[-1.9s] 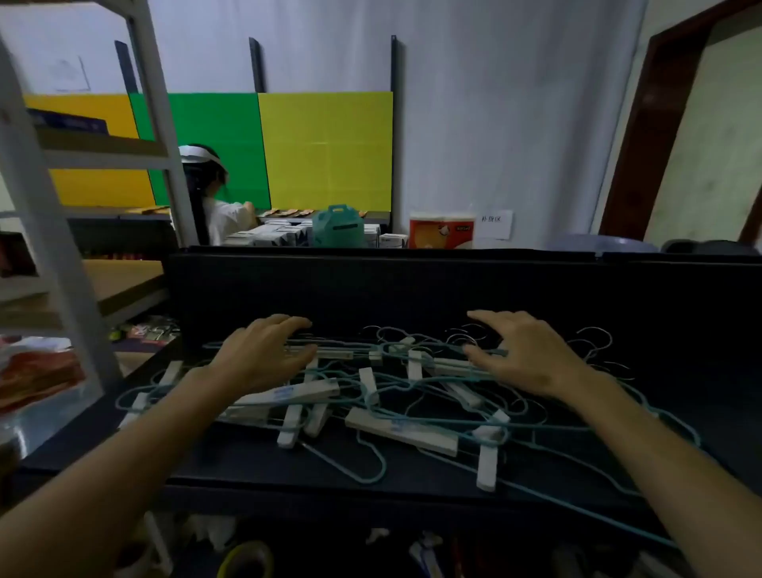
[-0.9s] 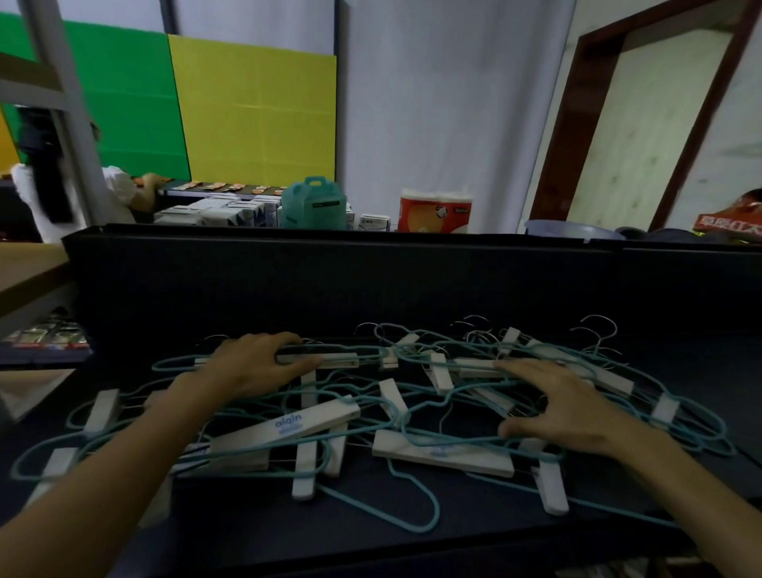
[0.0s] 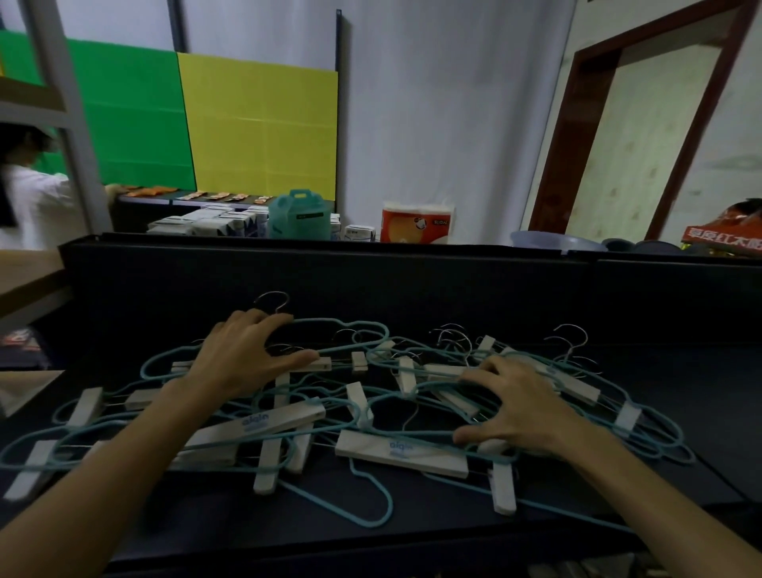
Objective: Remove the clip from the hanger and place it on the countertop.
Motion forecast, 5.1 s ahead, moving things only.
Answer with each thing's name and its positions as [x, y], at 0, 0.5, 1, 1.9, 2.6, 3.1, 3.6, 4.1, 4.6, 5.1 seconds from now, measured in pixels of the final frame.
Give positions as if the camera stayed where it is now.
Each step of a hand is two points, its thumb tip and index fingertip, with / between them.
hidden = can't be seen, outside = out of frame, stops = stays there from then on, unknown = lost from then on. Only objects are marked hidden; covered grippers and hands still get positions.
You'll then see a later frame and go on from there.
teal wire hanger: [268, 344] [327, 336] [472, 357] [737, 412] [689, 383] [670, 384] [678, 379] [693, 373] [687, 379] [684, 378]
teal wire hanger: [494, 417] [516, 412] [711, 486] outside outside outside outside [713, 380] [692, 380] [686, 378]
left hand: [314, 354]/[289, 312] [368, 356]/[338, 302] [532, 392]/[487, 325] outside/[746, 371] outside/[712, 363] [742, 397]/[691, 359] [690, 375]/[646, 336] [652, 357]/[628, 325] [639, 351]/[622, 328] [633, 351]/[618, 327]
right hand: [455, 436]/[453, 372] [479, 431]/[489, 367] [683, 492]/[694, 421] outside outside outside outside [698, 373]/[696, 350] [683, 376]/[678, 354] [679, 374]/[673, 353]

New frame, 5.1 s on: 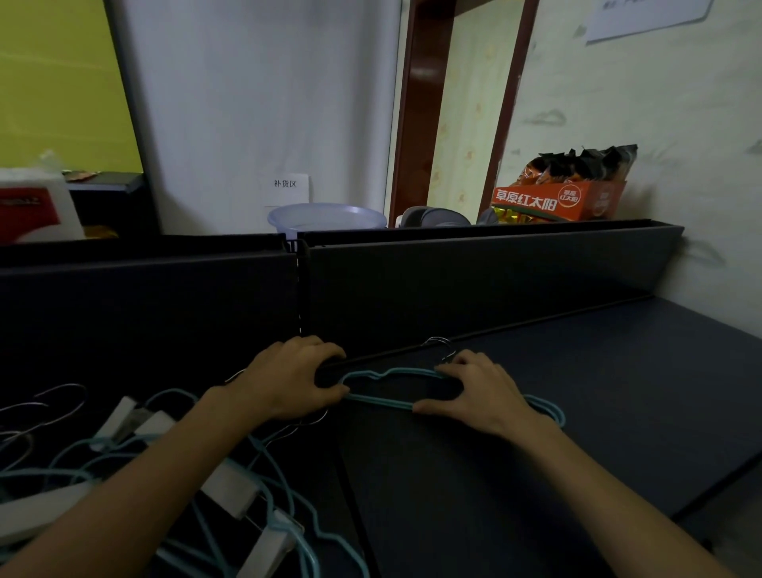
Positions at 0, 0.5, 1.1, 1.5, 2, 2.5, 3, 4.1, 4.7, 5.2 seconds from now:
left hand: [354, 384]/[351, 343] [354, 381]/[350, 342] [415, 435]/[388, 383] outside unknown
right hand: [415, 406]/[433, 361] [410, 409]/[429, 360] [498, 397]/[492, 343] outside/[406, 485] unknown

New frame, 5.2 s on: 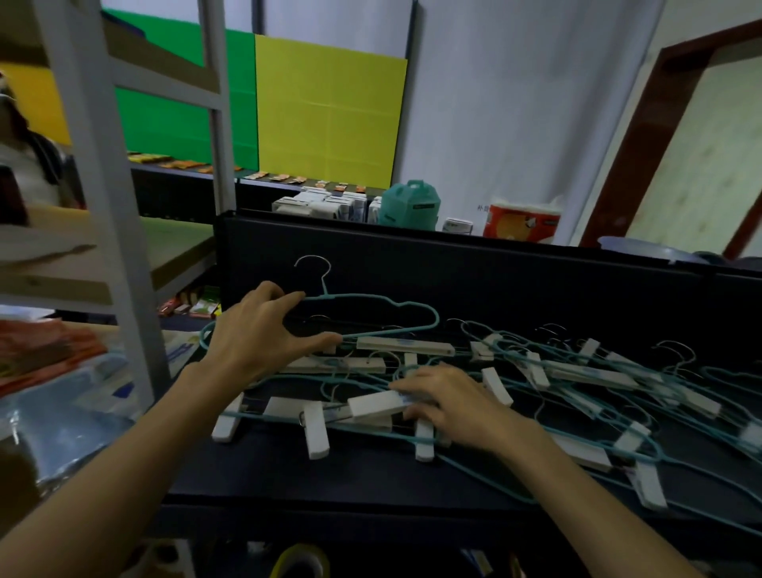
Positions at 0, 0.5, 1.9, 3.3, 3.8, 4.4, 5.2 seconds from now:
teal wire hanger: [321, 321] [410, 324] outside outside outside outside outside
white clip hanger: [405, 399] [502, 423] outside outside outside outside outside
left hand: [337, 338]/[302, 288] [424, 349]/[390, 295] outside outside outside outside outside
right hand: [402, 407]/[387, 379] [496, 432]/[483, 394] outside outside outside outside outside

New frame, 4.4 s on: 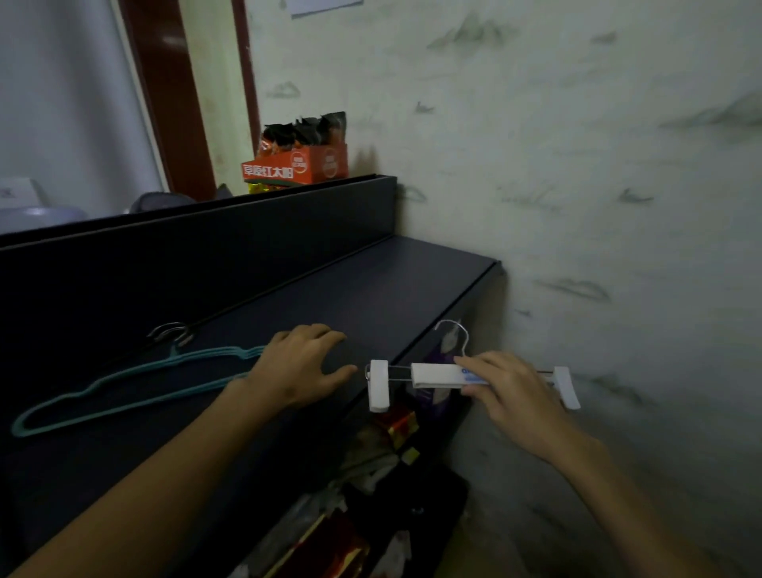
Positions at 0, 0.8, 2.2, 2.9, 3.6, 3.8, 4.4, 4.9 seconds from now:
white clip hanger: [470, 377] [593, 341] [424, 234] [420, 232] [446, 228] [446, 228] hidden hidden
left hand: [357, 366]/[346, 331] [493, 328]/[476, 307] [388, 258]/[372, 252] [384, 252]/[366, 244] [385, 327]/[359, 331] [392, 400]/[362, 408] outside unknown
right hand: [463, 388]/[455, 357] [592, 348]/[583, 330] [410, 246]/[398, 237] [408, 244]/[395, 234] [403, 290]/[380, 275] [413, 340]/[378, 323] outside outside

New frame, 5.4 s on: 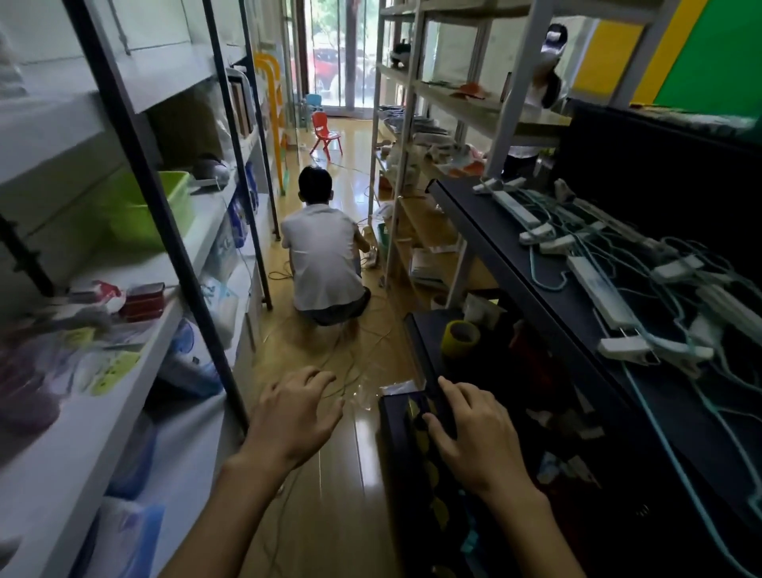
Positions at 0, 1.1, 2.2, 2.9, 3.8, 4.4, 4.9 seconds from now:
teal wire hanger: hidden [520, 213] [520, 213] [514, 208] [525, 213] [533, 197] [577, 253]
white clip hanger: [610, 222] [610, 222] [610, 222] [610, 222] [610, 200] [619, 183] [653, 285]
left hand: [344, 397]/[336, 371] [488, 205]/[494, 194] [497, 192]/[536, 188] [494, 186]/[530, 186] [515, 197]/[543, 182] [516, 181]/[541, 172] [539, 224]/[591, 218]
right hand: [428, 416]/[443, 383] [545, 217]/[576, 198] [536, 212]/[572, 205] [561, 203]/[594, 196] [608, 194]/[619, 184] [612, 178]/[626, 164] [628, 278]/[660, 255]

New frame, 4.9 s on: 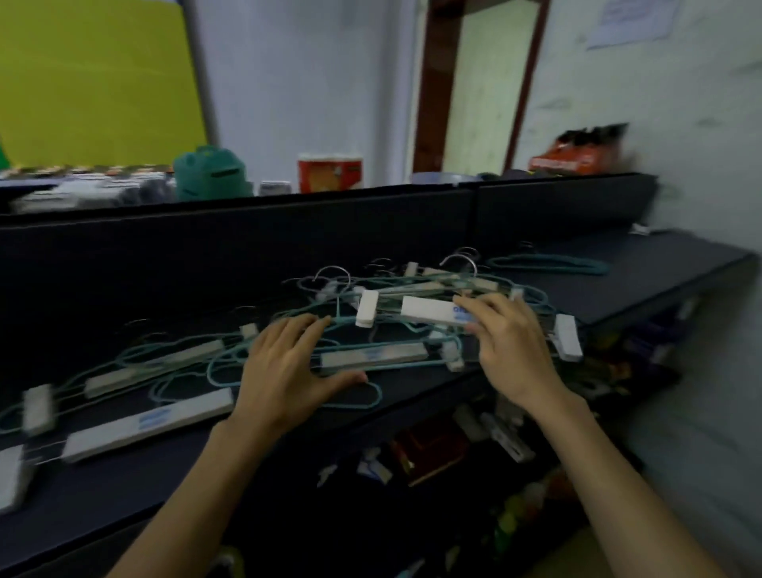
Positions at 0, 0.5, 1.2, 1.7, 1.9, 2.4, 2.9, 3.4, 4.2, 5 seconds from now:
teal wire hanger: [333, 356] [505, 347] [627, 316] [600, 260] [573, 254] [563, 253] [560, 255] [559, 252] [616, 249] hidden
white clip hanger: [461, 315] [631, 339] [728, 332] [684, 270] [652, 258] [615, 239] [612, 243] [644, 257] outside outside
left hand: [364, 369]/[325, 325] [539, 368]/[490, 321] [660, 334]/[605, 300] [623, 272]/[583, 249] [594, 267]/[561, 243] [578, 262]/[544, 247] [573, 266]/[541, 249] [576, 266]/[551, 243] [760, 287]/[744, 277] [745, 257]/[731, 252]
right hand: [474, 324]/[456, 299] [645, 351]/[631, 322] [743, 338]/[728, 317] [694, 274]/[684, 257] [660, 261]/[652, 246] [623, 241]/[614, 228] [619, 245]/[611, 232] [651, 260]/[644, 246] outside outside

